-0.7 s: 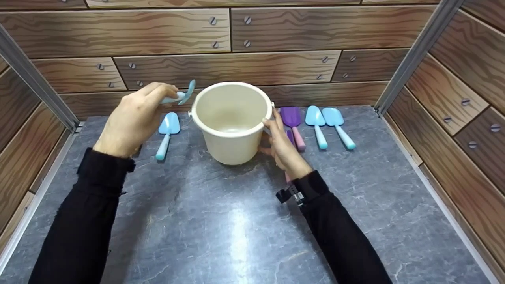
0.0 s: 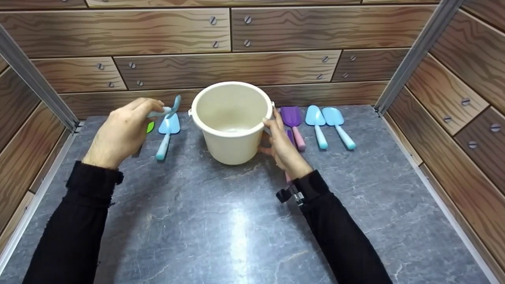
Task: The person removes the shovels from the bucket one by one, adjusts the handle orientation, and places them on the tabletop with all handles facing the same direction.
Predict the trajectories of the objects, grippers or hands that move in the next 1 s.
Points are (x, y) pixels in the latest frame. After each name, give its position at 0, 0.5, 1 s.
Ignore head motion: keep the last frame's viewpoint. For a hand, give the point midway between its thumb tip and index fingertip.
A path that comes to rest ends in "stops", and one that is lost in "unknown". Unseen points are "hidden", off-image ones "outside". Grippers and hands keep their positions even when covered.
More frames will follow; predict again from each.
light blue toy garden tool: (169, 110) (173, 130) (177, 141)
left hand: (166, 120) (176, 135) (180, 146)

